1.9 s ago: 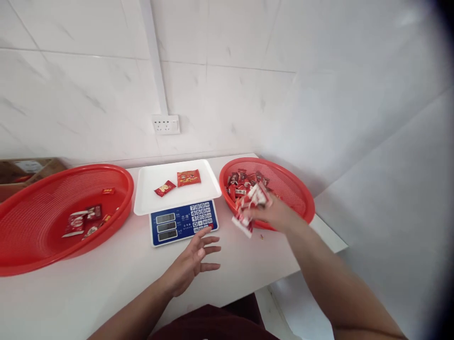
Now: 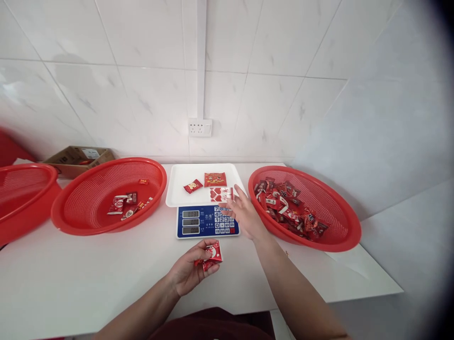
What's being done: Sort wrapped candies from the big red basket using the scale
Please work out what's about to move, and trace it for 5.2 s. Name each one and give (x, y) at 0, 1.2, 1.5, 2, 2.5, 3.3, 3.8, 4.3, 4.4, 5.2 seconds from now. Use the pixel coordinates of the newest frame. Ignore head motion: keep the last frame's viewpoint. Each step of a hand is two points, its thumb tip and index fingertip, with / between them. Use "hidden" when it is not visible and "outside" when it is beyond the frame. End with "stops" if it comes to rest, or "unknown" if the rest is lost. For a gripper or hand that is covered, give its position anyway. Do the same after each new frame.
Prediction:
red and white patterned candy packet: (221, 195) (209, 193) stops
red candy packet with white ends and round logo: (212, 252) (224, 228) (230, 226) (230, 191) (230, 191) (230, 191) (230, 191) (231, 189) (230, 190) (223, 188)
small orange-red candy: (207, 265) (204, 232) (207, 230) (195, 227) (217, 229) (212, 212) (200, 199) hidden hidden hidden
left hand: (212, 255)/(214, 242) (220, 231)/(216, 232) (224, 228)/(218, 229) (203, 224)/(202, 217) (220, 233)/(216, 220) (208, 207)/(206, 209) (201, 187)/(200, 189) (237, 196)/(235, 183) (236, 195)/(234, 183) (215, 201)/(221, 184)
right hand: (227, 201)/(230, 189) (231, 227)/(224, 235) (235, 226)/(231, 236) (226, 206)/(229, 192) (221, 230)/(224, 237) (228, 243)/(235, 255) (234, 249)/(238, 259) (231, 253)/(234, 262) stops

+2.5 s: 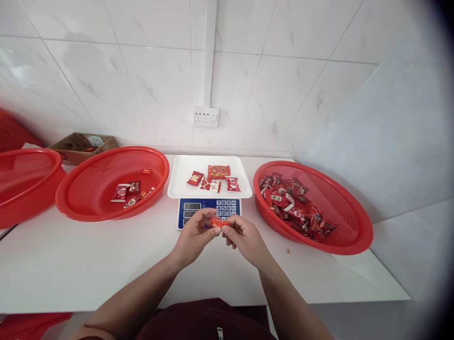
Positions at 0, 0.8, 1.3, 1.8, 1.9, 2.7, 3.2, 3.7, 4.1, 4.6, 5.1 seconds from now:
small orange-red candy: (218, 224) (213, 205) (202, 191) hidden hidden hidden hidden (212, 188) stops
left hand: (221, 227)/(217, 214) (209, 200)/(208, 202) (203, 178)/(202, 180) (241, 190)/(240, 176) (239, 189)/(238, 176) (217, 194)/(225, 176) (225, 181)/(226, 170) (210, 173)/(212, 169) (201, 173)/(208, 170) (201, 171)/(201, 166) (216, 181)/(217, 173)
right hand: (222, 224)/(225, 231) (229, 237)/(235, 249) (234, 242)/(238, 253) (231, 246)/(233, 255) stops

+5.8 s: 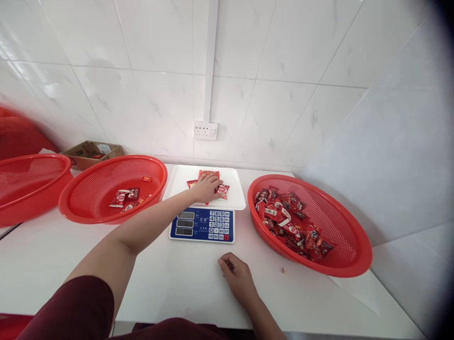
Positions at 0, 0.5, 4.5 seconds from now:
left hand: (225, 195)/(224, 184) (220, 195)/(222, 184) (213, 276)/(219, 275)
right hand: (220, 259)/(221, 268) (220, 259)/(221, 268) (288, 222)/(298, 220)

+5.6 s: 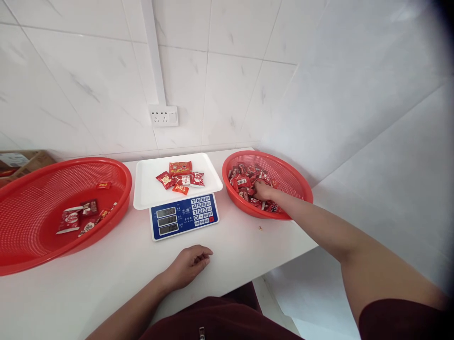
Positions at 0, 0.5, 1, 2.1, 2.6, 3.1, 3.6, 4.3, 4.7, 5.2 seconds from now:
small red candy with pale yellow label: (165, 179) (165, 179) (165, 179) (165, 179) (165, 179) (165, 179) (165, 179) (165, 179) (165, 182) (126, 171)
handful of red wrapped candies: hidden hidden hidden (275, 175) (273, 175) (226, 222) (231, 229) (231, 231) stops
red plastic mesh basket: hidden outside outside outside outside outside outside (55, 209) stops
left hand: (207, 259)/(212, 256) (207, 262)/(213, 256) (207, 263)/(213, 255) (213, 257)/(214, 254) (218, 256)/(221, 254) (204, 213)/(203, 207) (72, 220)/(50, 209) (121, 210)/(115, 205) (166, 181)/(165, 176) (129, 169)/(122, 156)
right hand: (248, 198)/(250, 186) (247, 195)/(245, 189) (248, 192)/(250, 189) (276, 161)/(277, 164) (280, 161)/(282, 162) (229, 200)/(224, 207) (233, 213)/(227, 216) (231, 217)/(227, 218) (235, 224)/(228, 219) (236, 221)/(232, 224)

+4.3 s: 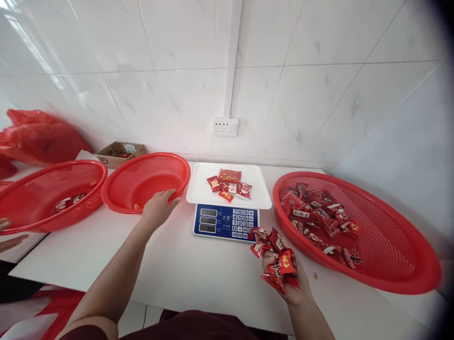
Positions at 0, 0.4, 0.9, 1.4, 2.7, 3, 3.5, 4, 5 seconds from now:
small red candy with pale yellow label: (214, 183) (215, 184) (189, 168) hidden hidden (173, 190) stops
large red and gold snack packet: (229, 176) (229, 176) (229, 176) (229, 176) (229, 176) (229, 176) (229, 176) (222, 172) (209, 166)
left hand: (179, 197)/(176, 192) (217, 183)/(216, 178) (191, 166)/(189, 156) (226, 198)/(230, 196) (183, 162)/(185, 157) (241, 193)/(238, 186) (240, 186)/(243, 182) unknown
right hand: (278, 242)/(271, 241) (280, 252)/(272, 243) (282, 250)/(276, 250) (280, 253)/(273, 250) (277, 250)/(269, 250) stops

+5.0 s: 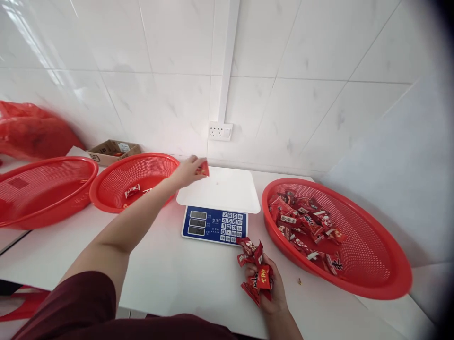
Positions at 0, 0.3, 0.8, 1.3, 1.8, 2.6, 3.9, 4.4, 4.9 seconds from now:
large red and gold snack packet: (202, 169) (183, 179) (148, 197) stops
handful of red wrapped candies: (256, 269) (256, 262) (323, 223) hidden hidden hidden hidden hidden hidden
small orange-red candy: hidden hidden (274, 261) (268, 267) (252, 273) (220, 261) (224, 265) stops
red candy with white label: hidden hidden (328, 211) (303, 205) (317, 202) (210, 193) stops
left hand: (204, 177)/(206, 161) (181, 187)/(180, 172) (230, 257)/(236, 258) (261, 282)/(276, 278) (253, 272)/(256, 275) (222, 259)/(227, 259) (231, 260)/(230, 265) stops
right hand: (262, 254)/(255, 255) (264, 249)/(256, 250) (326, 206)/(333, 216) (302, 203)/(305, 207) (316, 198)/(313, 200) (220, 174)/(223, 175) (286, 233)/(286, 216) (309, 221)/(307, 219) (302, 229)/(301, 228)

